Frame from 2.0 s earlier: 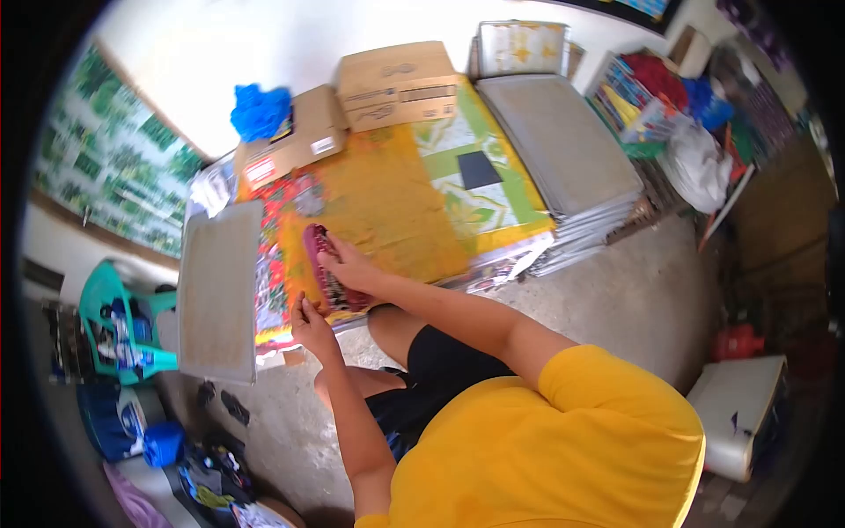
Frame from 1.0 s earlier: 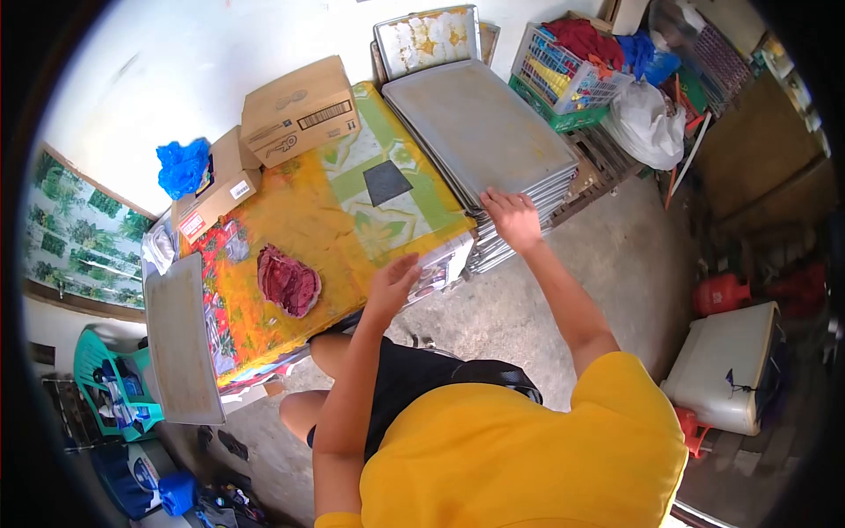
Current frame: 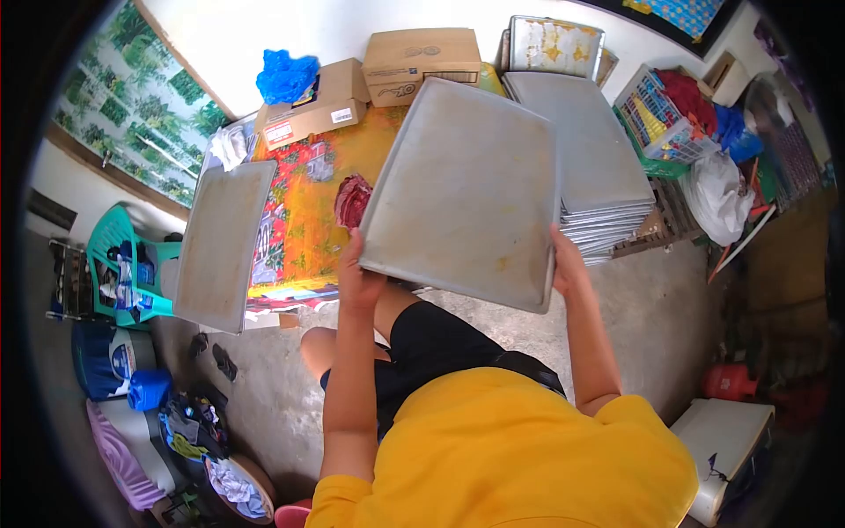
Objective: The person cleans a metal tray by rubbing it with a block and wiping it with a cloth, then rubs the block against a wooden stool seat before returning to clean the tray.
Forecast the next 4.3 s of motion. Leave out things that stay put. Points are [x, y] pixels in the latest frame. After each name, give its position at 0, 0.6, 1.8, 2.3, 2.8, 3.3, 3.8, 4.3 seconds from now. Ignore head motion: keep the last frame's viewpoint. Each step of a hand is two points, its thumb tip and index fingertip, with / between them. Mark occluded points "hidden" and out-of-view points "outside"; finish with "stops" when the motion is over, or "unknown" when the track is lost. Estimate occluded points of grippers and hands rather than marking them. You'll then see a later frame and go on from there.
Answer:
gray metal baking tray: [465, 193] [313, 268] [333, 265] [319, 268] [314, 267] [314, 276] [309, 282] [307, 281]
flat black scraper block: [485, 156] [485, 156] [394, 174] [343, 204] [300, 267] [286, 237] [301, 195] [264, 283]
left hand: [351, 231]/[376, 218] [244, 346]/[257, 316] [273, 355]/[282, 331] [265, 346]/[276, 324] [260, 338]/[272, 318] [287, 356]/[299, 334] stops
right hand: [553, 222]/[544, 220] [395, 313]/[391, 295] [388, 174]/[406, 147] [345, 212]/[355, 191] [307, 268]/[311, 242] [297, 247]/[294, 222] [297, 203]/[307, 185] [270, 288]/[268, 266]

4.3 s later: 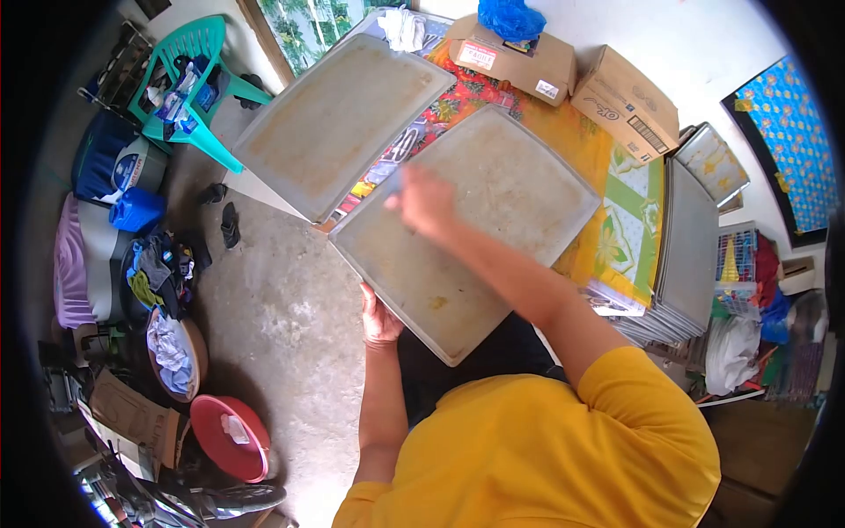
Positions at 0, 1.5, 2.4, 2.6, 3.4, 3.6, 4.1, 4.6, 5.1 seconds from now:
flat black scraper block: [399, 193] [540, 218] [512, 241] [531, 223] [574, 165] [530, 146] [462, 156] [510, 109] [443, 137]
left hand: [362, 285]/[384, 266] [362, 287]/[382, 264] [381, 289]/[388, 273] [386, 287]/[393, 270] [380, 288]/[387, 270] [379, 288]/[385, 273] [383, 288]/[383, 271] [381, 286]/[382, 267] [386, 281]/[389, 263]
right hand: [392, 200]/[407, 176] [509, 212]/[536, 184] [490, 245]/[515, 210] [508, 224]/[535, 198] [557, 159]/[583, 152] [514, 153]/[536, 141] [461, 169]/[477, 147] [491, 121]/[513, 107] [435, 153]/[457, 131]

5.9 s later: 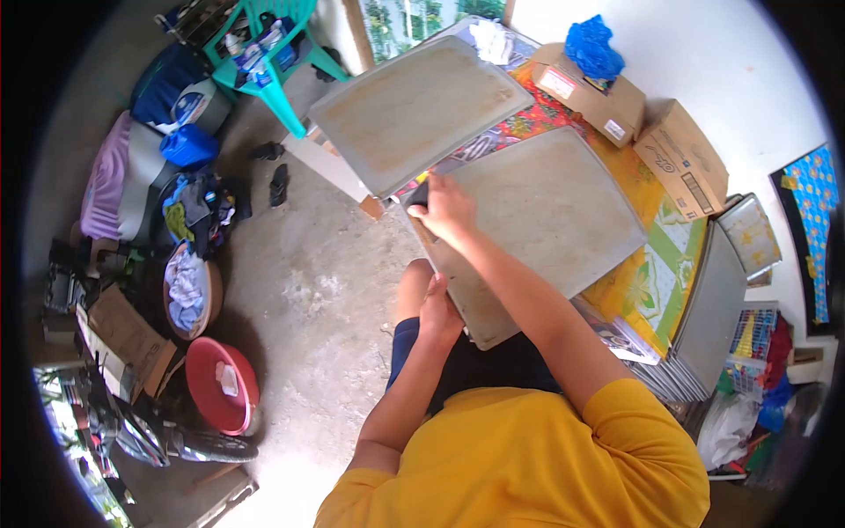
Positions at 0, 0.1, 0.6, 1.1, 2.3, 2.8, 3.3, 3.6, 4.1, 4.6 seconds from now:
gray metal baking tray: [523, 230] [522, 232] [527, 239] [524, 237] [519, 238] [520, 236] [519, 244] [535, 235] [538, 235] [543, 237]
flat black scraper block: [419, 202] [450, 192] [472, 206] [478, 191] [537, 214] [443, 236] [621, 235] [501, 256] [518, 239] [585, 214]
left hand: [442, 274]/[456, 263] [443, 277]/[455, 263] [470, 312]/[460, 274] [468, 311]/[462, 274] [467, 325]/[456, 280] [464, 323]/[467, 296] [459, 327]/[468, 290] [449, 293]/[478, 286] [419, 294]/[467, 288] [455, 301]/[475, 291]
right hand: [412, 209]/[433, 174] [440, 196]/[465, 170] [471, 217]/[498, 188] [469, 202]/[495, 173] [524, 217]/[557, 196] [435, 249]/[466, 209] [606, 235]/[638, 222] [503, 269]/[535, 238] [495, 250]/[536, 219] [573, 216]/[607, 202]

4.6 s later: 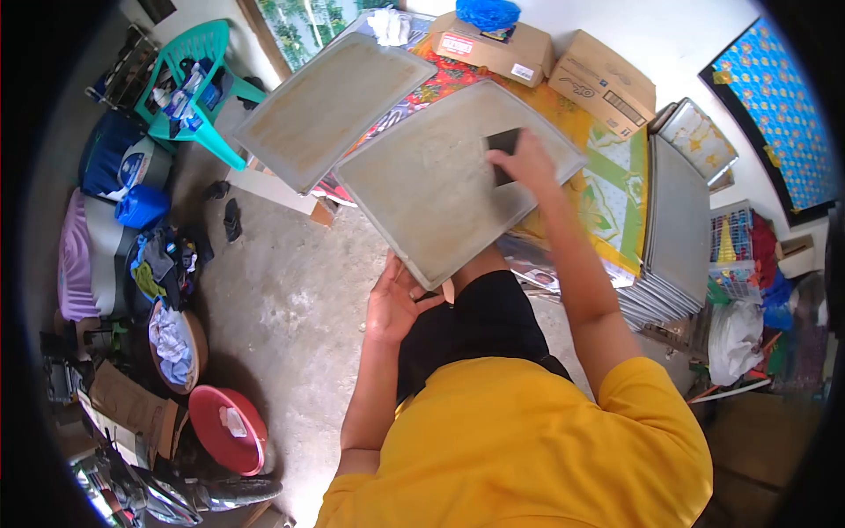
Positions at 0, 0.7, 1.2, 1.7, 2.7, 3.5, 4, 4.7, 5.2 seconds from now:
flat black scraper block: [503, 150] [465, 194] [416, 202] [469, 156] [496, 121] [361, 163] [372, 166] [525, 104] [471, 95]
left hand: [388, 260]/[410, 249] [421, 278]/[419, 252] [419, 279]/[424, 260] [413, 266]/[395, 248] [425, 264]/[394, 242] [424, 266]/[394, 243] [425, 271]/[401, 242] [422, 275]/[386, 250] [422, 272]/[386, 250]
right hand: [491, 155]/[523, 134] [461, 208]/[488, 170] [407, 221]/[433, 177] [462, 161]/[488, 144] [488, 129]/[510, 113] [364, 168]/[379, 127] [365, 177]/[386, 144] [514, 99]/[542, 90] [463, 103]/[475, 76]

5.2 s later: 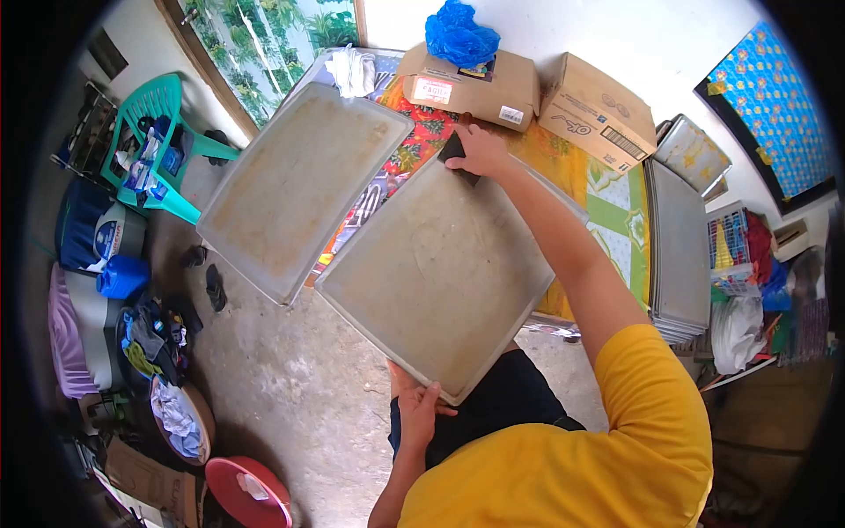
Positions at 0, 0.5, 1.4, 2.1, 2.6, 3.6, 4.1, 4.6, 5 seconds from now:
gray metal baking tray: [448, 257] [448, 260] [446, 265] [444, 275] [443, 274] [442, 281] [447, 278] [449, 276] [454, 271]
flat black scraper block: [457, 154] [473, 147] hidden [391, 203] [405, 219] [302, 361] [357, 277] [475, 224] [449, 242]
left hand: [435, 383]/[391, 359] [435, 383]/[390, 359] [435, 386]/[390, 360] [433, 385]/[388, 359] [435, 385]/[388, 361] [430, 382]/[416, 357] [429, 386]/[410, 356] stops
right hand: [449, 166]/[459, 130] [459, 155]/[481, 129] [437, 154]/[434, 139] [389, 211]/[409, 178] [389, 229]/[413, 193] [326, 366]/[307, 369] [366, 268]/[370, 254] [473, 226]/[490, 203] [443, 257]/[462, 224]

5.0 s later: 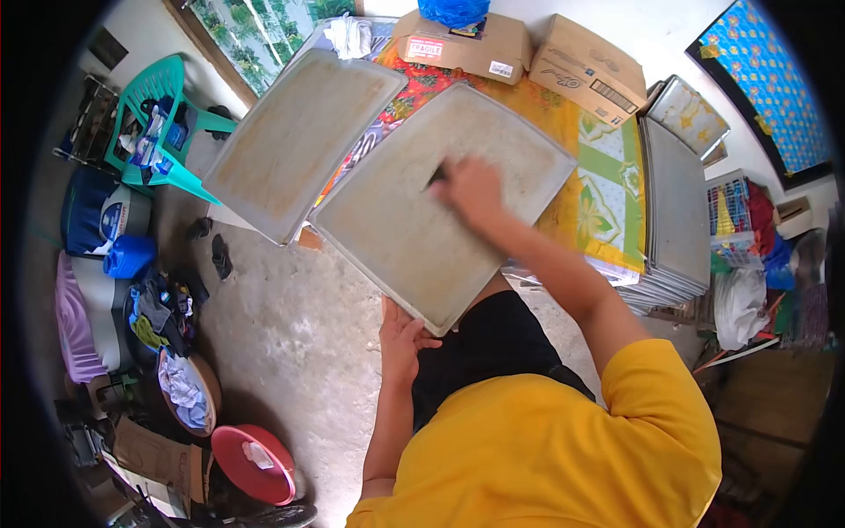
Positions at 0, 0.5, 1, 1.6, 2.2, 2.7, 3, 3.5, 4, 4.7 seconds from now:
flat black scraper block: [438, 178] [387, 211] [387, 206] [516, 179] [478, 208] [501, 161] [439, 202] [468, 143] [514, 152] [473, 108]
left hand: [420, 320]/[396, 286] [421, 320]/[404, 292] [415, 320]/[414, 301] [419, 316]/[417, 296] [414, 315]/[408, 293] [417, 315]/[412, 291] [423, 309]/[417, 287] [428, 311]/[425, 291] [423, 313]/[393, 286] [426, 313]/[395, 284]
right hand: [433, 192]/[451, 161] [381, 221]/[396, 186] [372, 219]/[391, 174] [498, 191]/[527, 154] [467, 222]/[493, 177] [494, 167]/[520, 139] [438, 211]/[452, 167] [443, 160]/[470, 127] [500, 151]/[532, 133] [462, 111]/[486, 99]

